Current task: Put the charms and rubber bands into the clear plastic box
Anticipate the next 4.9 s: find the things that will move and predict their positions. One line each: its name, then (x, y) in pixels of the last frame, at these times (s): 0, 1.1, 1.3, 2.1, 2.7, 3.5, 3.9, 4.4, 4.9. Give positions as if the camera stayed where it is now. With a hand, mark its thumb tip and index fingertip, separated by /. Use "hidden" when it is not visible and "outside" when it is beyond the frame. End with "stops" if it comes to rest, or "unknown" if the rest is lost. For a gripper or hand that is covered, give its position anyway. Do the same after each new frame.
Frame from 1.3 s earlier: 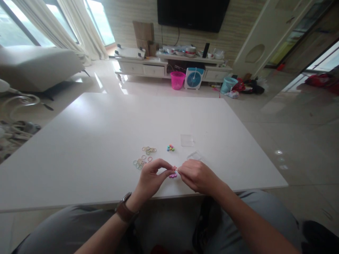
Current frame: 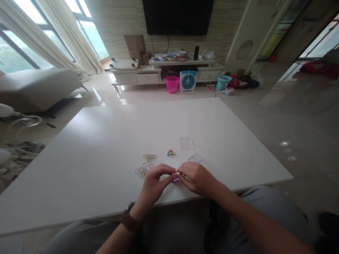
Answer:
clear plastic compartment box: (197, 159) hidden hidden hidden hidden (195, 162) (193, 162) (176, 170) (173, 172)
left hand: (176, 176)/(175, 173) (170, 170)/(173, 171) (171, 170)/(175, 171) (171, 175)/(177, 172) (170, 174)/(176, 172) (174, 176)/(178, 172) (172, 174)/(177, 172) (179, 182)/(169, 155) (176, 182)/(169, 158)
right hand: (177, 176)/(177, 177) (184, 167)/(182, 169) (185, 166)/(183, 168) (186, 165)/(186, 168) (187, 166)/(187, 169) (196, 166)/(191, 158) (199, 169)/(189, 158) (178, 174)/(177, 152) (179, 174)/(177, 155)

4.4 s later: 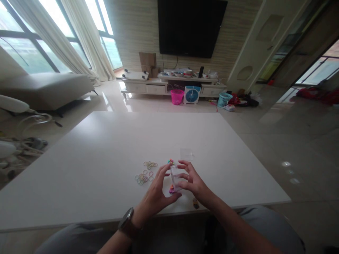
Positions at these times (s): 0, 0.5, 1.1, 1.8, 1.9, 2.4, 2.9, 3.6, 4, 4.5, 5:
clear plastic compartment box: (176, 180) (173, 181) (175, 182) (175, 182) (176, 182) (192, 166) (189, 180) (190, 180) (189, 181) (186, 181) (185, 182)
left hand: (178, 192)/(171, 164) (176, 192)/(171, 168) (175, 192)/(172, 168) (179, 193)/(172, 168) (179, 195)/(171, 168) (173, 186)/(170, 165) (178, 196)/(183, 189) (178, 193)/(183, 193) (177, 192)/(180, 195) (172, 191)/(174, 191) (165, 189)/(170, 185)
right hand: (179, 184)/(179, 163) (180, 184)/(178, 166) (181, 180)/(175, 170) (185, 174)/(176, 168) (186, 174)/(176, 167) (189, 169)/(192, 155) (186, 182)/(189, 171) (187, 175)/(190, 171) (188, 175)/(190, 173) (186, 180)/(186, 172) (186, 181)/(185, 173)

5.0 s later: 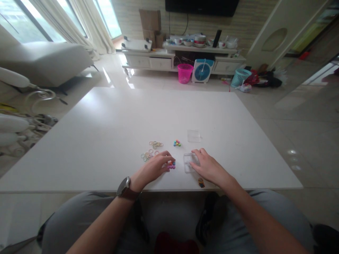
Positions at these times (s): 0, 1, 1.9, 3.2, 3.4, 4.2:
clear plastic lid: (194, 136) (194, 136) (194, 136) (197, 145) (196, 146) (182, 152)
left hand: (170, 167)/(175, 164) (173, 169)/(178, 168) (171, 172)/(172, 175) (179, 177)/(185, 168) (179, 176)/(183, 169) (181, 170)/(181, 147)
right hand: (192, 162)/(191, 154) (192, 162)/(191, 154) (190, 165)/(188, 157) (198, 154)/(197, 145) (199, 154)/(198, 143) (186, 163)/(186, 143)

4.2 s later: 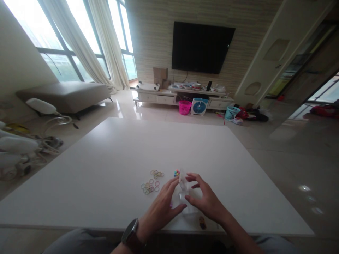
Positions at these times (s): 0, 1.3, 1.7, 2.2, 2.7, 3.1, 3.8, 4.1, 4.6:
clear plastic compartment box: (191, 206) (191, 206) (191, 206) (191, 206) (191, 206) (183, 202) stops
clear plastic lid: (183, 184) (193, 190) (205, 178) (205, 186) stops
left hand: (182, 205)/(182, 179) (181, 200)/(188, 192) (166, 186)/(171, 184) (167, 209)/(174, 199) (165, 207)/(174, 202) (166, 206)/(172, 199) (169, 211)/(174, 200) (170, 208)/(175, 203) (167, 210)/(173, 200)
right hand: (188, 197)/(187, 175) (186, 203)/(195, 176) (203, 184)/(204, 164) (214, 193)/(205, 177) (194, 193)/(189, 186) (177, 210)/(178, 206) (177, 204)/(178, 201) (181, 199)/(181, 199) (180, 202)/(180, 202)

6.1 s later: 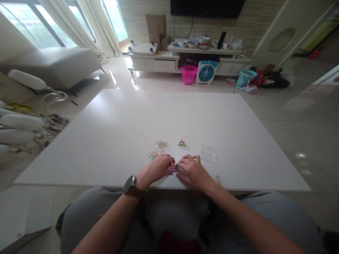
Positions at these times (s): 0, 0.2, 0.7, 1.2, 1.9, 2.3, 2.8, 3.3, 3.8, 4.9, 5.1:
small red-pink charm: hidden hidden hidden hidden hidden (180, 160) (187, 159) (195, 161) (193, 161) hidden hidden
left hand: (172, 171)/(173, 168) (173, 171)/(173, 169) (171, 174)/(176, 164) (175, 165)/(179, 165) (173, 164)/(174, 167) (180, 164)/(181, 165) (185, 163)/(185, 159) (184, 177)/(190, 156) (181, 177)/(187, 155) (179, 168)/(182, 159) (185, 172)/(185, 161)
right hand: (178, 173)/(178, 170) (177, 170)/(177, 170) (178, 171)/(176, 168) (195, 160)/(192, 158) (193, 176)/(189, 162) (185, 167)/(184, 165) (191, 160)/(190, 162) (195, 162)/(195, 165) (193, 160)/(193, 162) (188, 165)/(183, 163) (184, 170)/(177, 169)

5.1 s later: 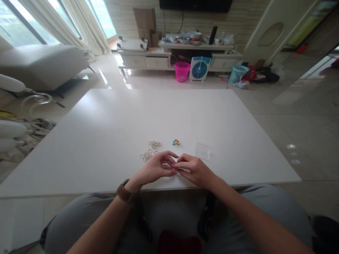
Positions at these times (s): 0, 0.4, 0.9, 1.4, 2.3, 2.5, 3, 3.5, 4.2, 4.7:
small orange charm: (173, 167) (189, 157) (188, 161) stops
left hand: (179, 173)/(179, 161) (178, 165)/(176, 156) stops
right hand: (178, 171)/(171, 170) (189, 158)/(187, 159) (189, 162)/(191, 166) (192, 162)/(193, 166) (188, 159)/(191, 163) (190, 162)/(191, 164) (189, 161)/(192, 163) (189, 161)/(191, 165) (189, 162)/(192, 165) (189, 162)/(189, 164)

